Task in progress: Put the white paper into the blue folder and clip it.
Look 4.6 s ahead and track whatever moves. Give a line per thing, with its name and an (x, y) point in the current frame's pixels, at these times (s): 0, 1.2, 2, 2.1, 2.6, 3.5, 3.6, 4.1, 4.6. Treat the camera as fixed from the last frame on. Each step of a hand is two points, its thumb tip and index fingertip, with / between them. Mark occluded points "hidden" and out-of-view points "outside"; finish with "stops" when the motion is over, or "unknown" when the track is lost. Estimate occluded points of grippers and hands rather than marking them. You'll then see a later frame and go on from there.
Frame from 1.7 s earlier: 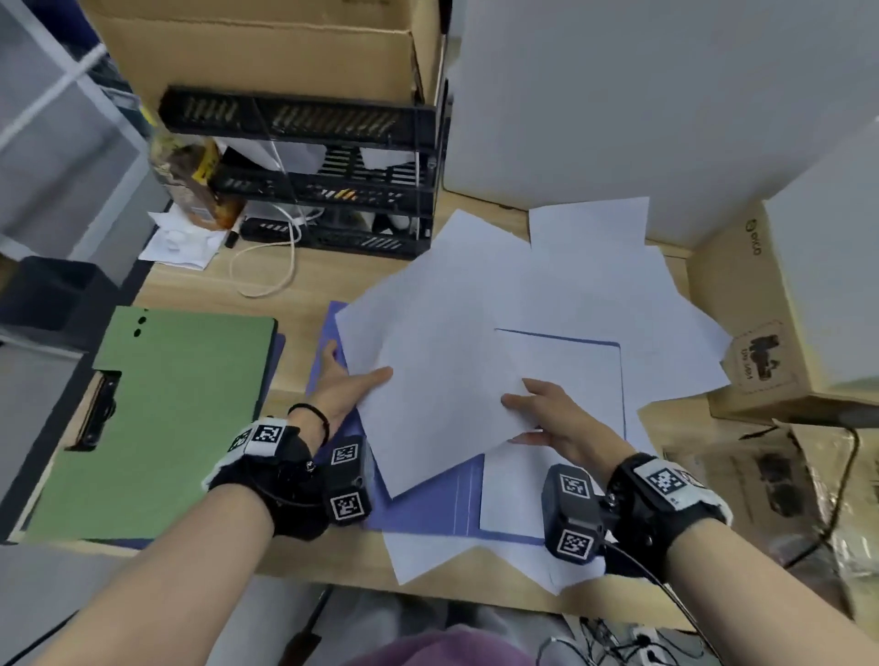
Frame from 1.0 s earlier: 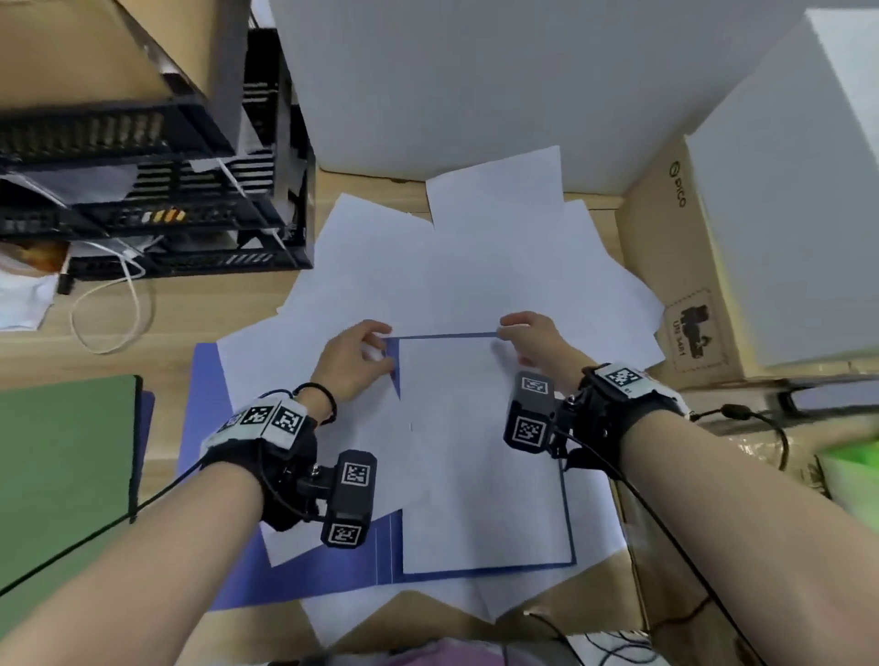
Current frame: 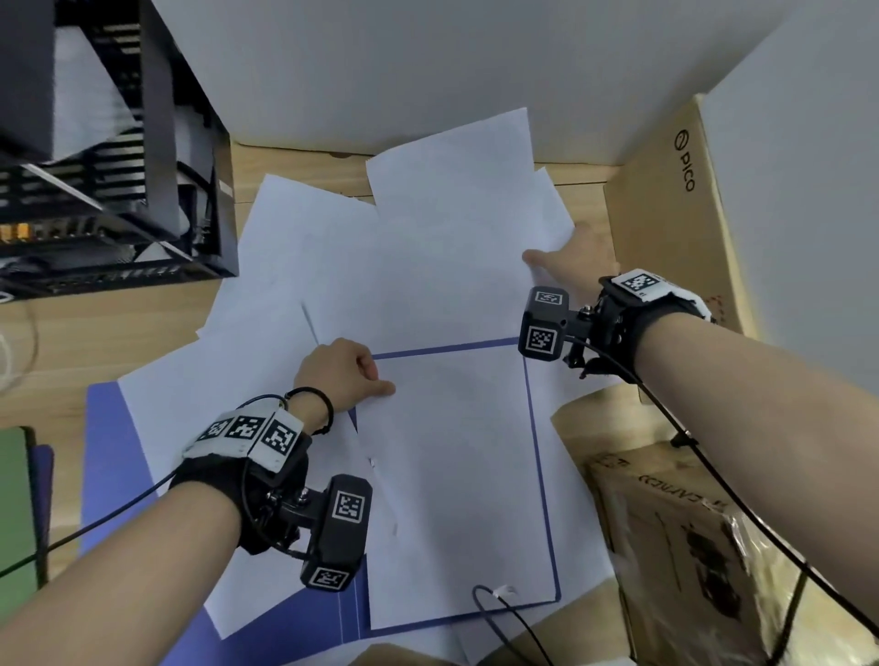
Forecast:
stack of white paper: (247, 453) (350, 379) (376, 387) (362, 434) (273, 387) (288, 410) (308, 418) (224, 438) (179, 537)
left hand: (394, 385)/(373, 383) (336, 517)/(358, 460) (89, 495)/(155, 476) (115, 518)/(177, 505) (94, 561)/(115, 492) (103, 581)/(84, 519) (130, 582)/(123, 521) outside/(6, 547) outside
right hand: (530, 254)/(567, 243) (363, 444)/(337, 434) (417, 468)/(406, 444) (409, 505)/(388, 500) (319, 515)/(299, 485) (351, 541)/(344, 474) (360, 553)/(339, 501) (231, 522)/(220, 529) (179, 569)/(178, 562)

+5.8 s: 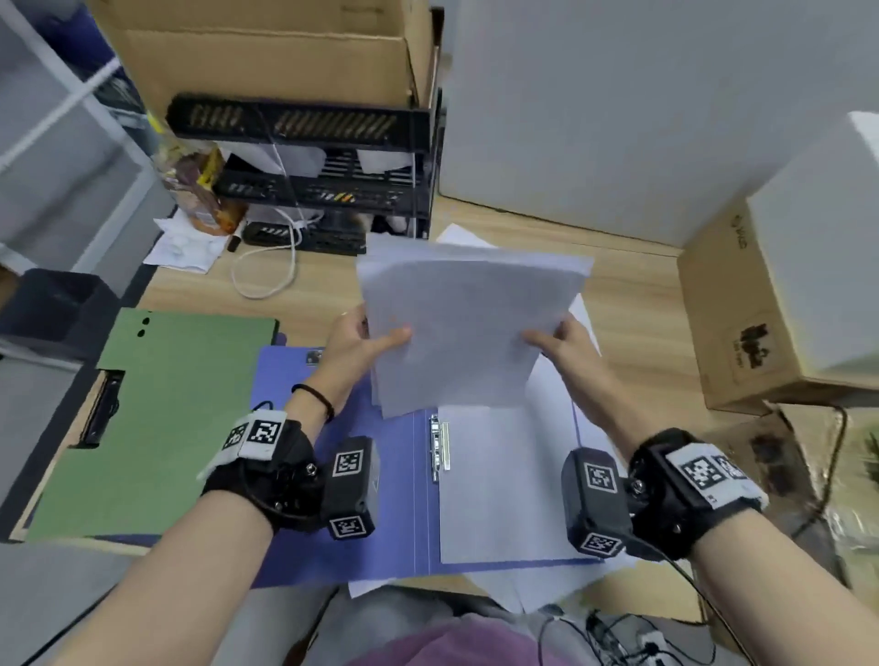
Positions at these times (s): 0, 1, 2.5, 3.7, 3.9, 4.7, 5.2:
stack of white paper: (464, 327) (451, 406) (474, 404) (461, 263) (407, 313) (428, 360) (438, 355)
left hand: (413, 330)/(405, 307) (408, 394)/(413, 394) (419, 398)/(409, 389) (407, 337)/(416, 310) (314, 320)/(319, 304) (352, 365)/(347, 331) (346, 345)/(339, 324)
right hand: (522, 330)/(519, 303) (572, 339)/(594, 336) (629, 309)/(625, 291) (503, 380)/(495, 382) (496, 370)/(500, 357) (522, 365)/(520, 338) (550, 360)/(536, 336)

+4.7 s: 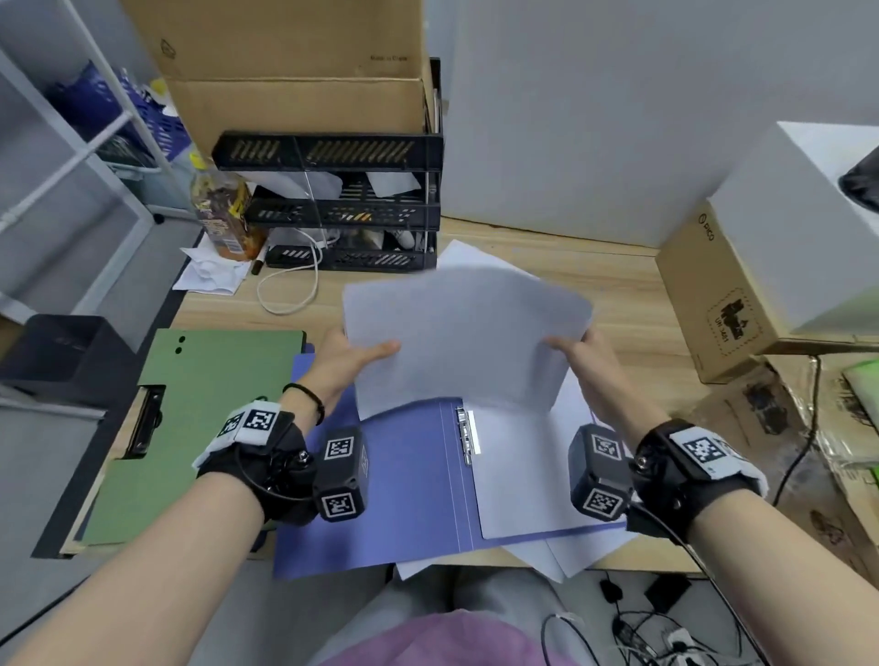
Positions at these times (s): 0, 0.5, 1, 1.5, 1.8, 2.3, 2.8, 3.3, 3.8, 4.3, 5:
stack of white paper: (464, 341) (474, 337) (478, 350) (471, 366) (469, 335) (486, 306) (439, 359) (425, 456) (391, 462) stops
left hand: (402, 345)/(392, 319) (390, 333)/(385, 312) (379, 374)/(388, 354) (376, 393)/(387, 373) (368, 362)/(378, 337) (364, 328)/(344, 333) (409, 385)/(399, 373) (389, 426)/(376, 417) (311, 423)/(318, 434) stops
right hand: (546, 340)/(541, 318) (569, 335)/(553, 316) (559, 356)/(544, 333) (562, 375)/(537, 353) (557, 342)/(538, 328) (572, 325)/(573, 329) (534, 365)/(521, 364) (460, 415)/(444, 420) (446, 432)/(437, 431) (439, 424)/(423, 424) (441, 429)/(422, 427)

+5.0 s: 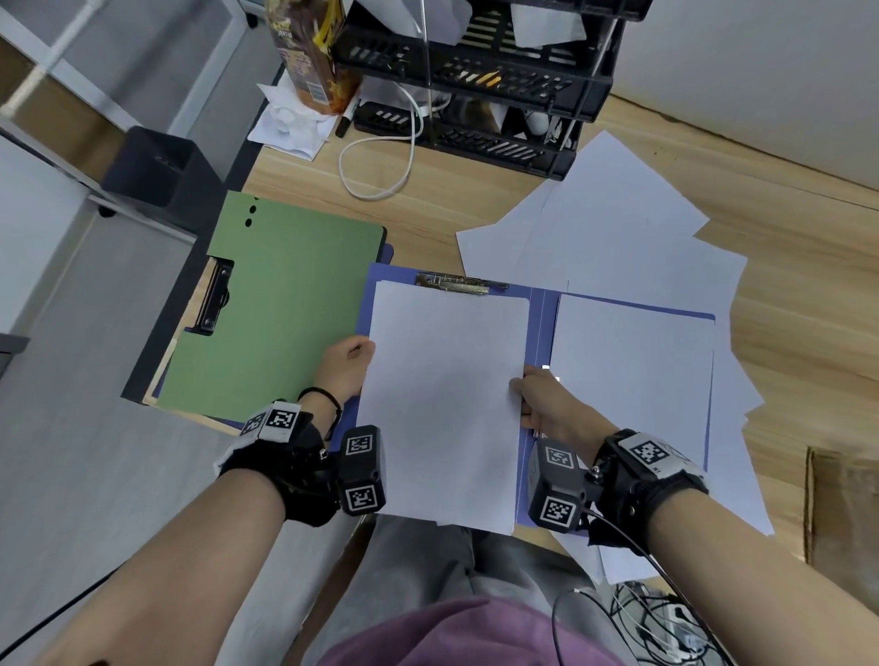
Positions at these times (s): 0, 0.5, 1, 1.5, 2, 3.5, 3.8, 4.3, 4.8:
blue folder: (536, 401) (536, 401) (536, 401) (536, 401) (536, 401) (536, 401) (536, 406) (559, 426) (643, 425)
stack of white paper: (445, 401) (441, 390) (444, 392) (441, 390) (445, 393) (445, 393) (445, 393) (480, 403) hidden
left hand: (370, 346)/(381, 354) (374, 329)/(378, 301) (393, 318)/(399, 313) (432, 279)/(443, 251) (504, 280)/(503, 280) (334, 329)/(341, 317) (359, 353)/(355, 340) (442, 317)/(447, 296) (699, 345)/(689, 328)
right hand: (515, 390)/(494, 380) (519, 360)/(515, 356) (521, 355)/(537, 347) (570, 314)/(554, 329) (558, 303)/(542, 332) (562, 329)/(552, 339) (574, 358)/(564, 365) (573, 366)/(561, 366) (735, 402)/(702, 369)

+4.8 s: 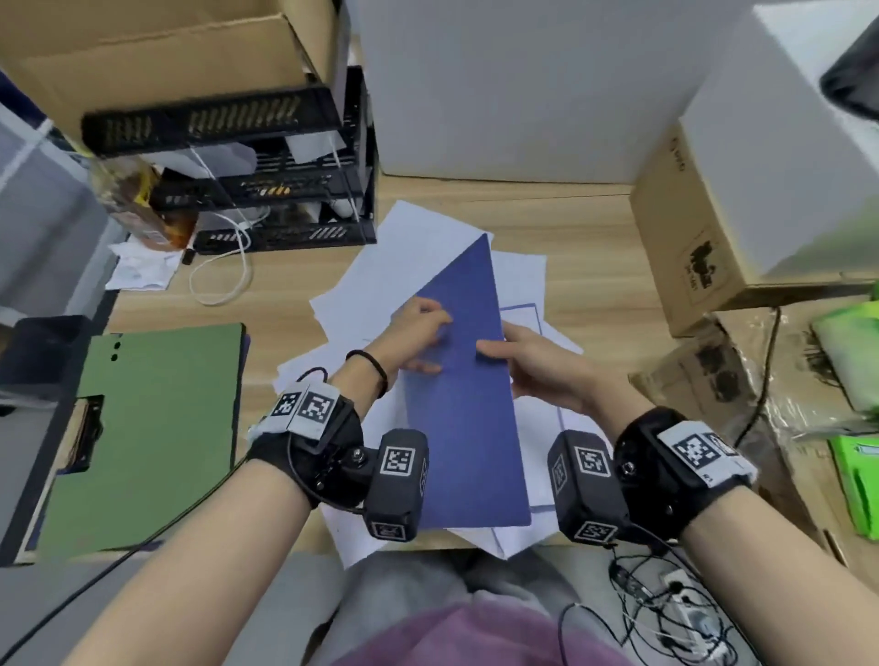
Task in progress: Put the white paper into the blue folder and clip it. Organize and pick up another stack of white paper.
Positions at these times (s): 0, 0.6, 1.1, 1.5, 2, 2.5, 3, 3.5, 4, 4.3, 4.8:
blue folder: (467, 398) (481, 413) (466, 415) (421, 433) (420, 319) (492, 272) (546, 252) (580, 251) stops
loose pile of white sheets: (405, 295) (405, 295) (405, 295) (405, 295) (405, 295) (405, 295) (405, 295) (405, 295) (446, 352) (424, 370) (399, 390)
left hand: (449, 315)/(448, 308) (398, 400)/(392, 396) (425, 405)/(403, 401) (365, 430)/(351, 408) (342, 309)/(344, 302) (444, 271)/(438, 260) (502, 275)/(494, 246) (533, 280)/(516, 252) (470, 321)/(469, 291) (423, 364)/(426, 322) (370, 409)/(352, 350)
right hand: (468, 342)/(448, 330) (559, 418)/(555, 413) (539, 426)/(537, 425) (489, 440)/(485, 437) (499, 389)/(494, 392) (526, 359)/(524, 339) (578, 315)/(577, 298) (580, 324)/(569, 324) (569, 339)/(562, 337) (531, 360)/(533, 348) (494, 400)/(511, 380)

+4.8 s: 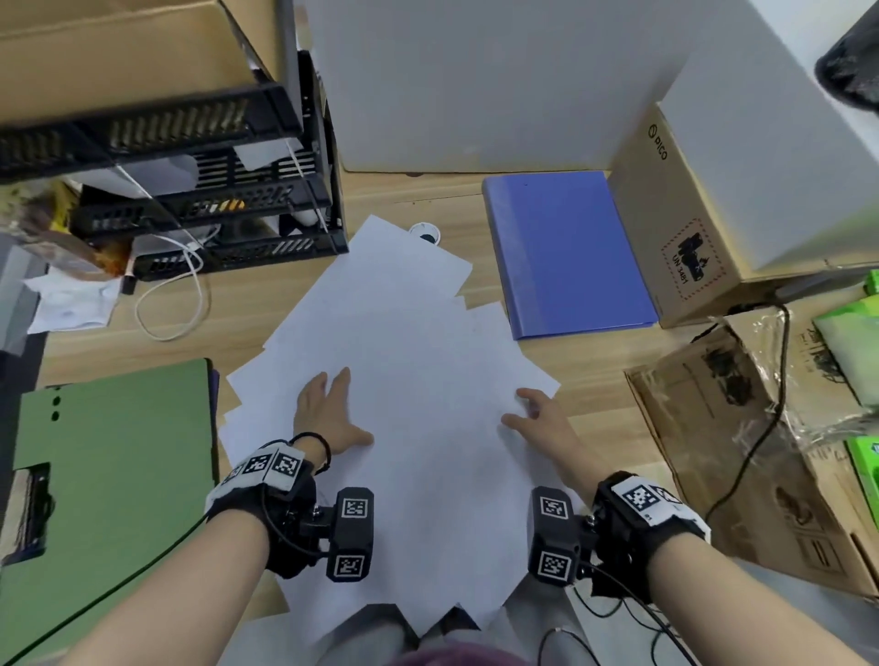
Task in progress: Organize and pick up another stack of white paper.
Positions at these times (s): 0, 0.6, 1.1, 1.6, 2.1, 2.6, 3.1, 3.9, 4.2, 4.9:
loose pile of white sheets: (405, 419) (404, 417) (401, 419) (408, 422) (408, 424) (419, 414) (432, 415) (425, 414) (423, 414) (444, 411)
left hand: (372, 438)/(344, 373) (362, 463)/(345, 398) (373, 450)/(360, 409) (345, 428)/(347, 416) (339, 425)/(328, 394) (346, 413)/(341, 390) (394, 387)/(366, 349) (362, 377)/(333, 350) (383, 377)/(349, 351) (385, 355)/(327, 319)
right hand: (503, 417)/(517, 391) (484, 431)/(501, 405) (489, 450)/(492, 453) (526, 415)/(512, 416) (519, 412)/(506, 414) (523, 400)/(520, 397) (519, 406)/(520, 396) (504, 384)/(499, 380) (481, 379)/(489, 373) (506, 369)/(494, 356)

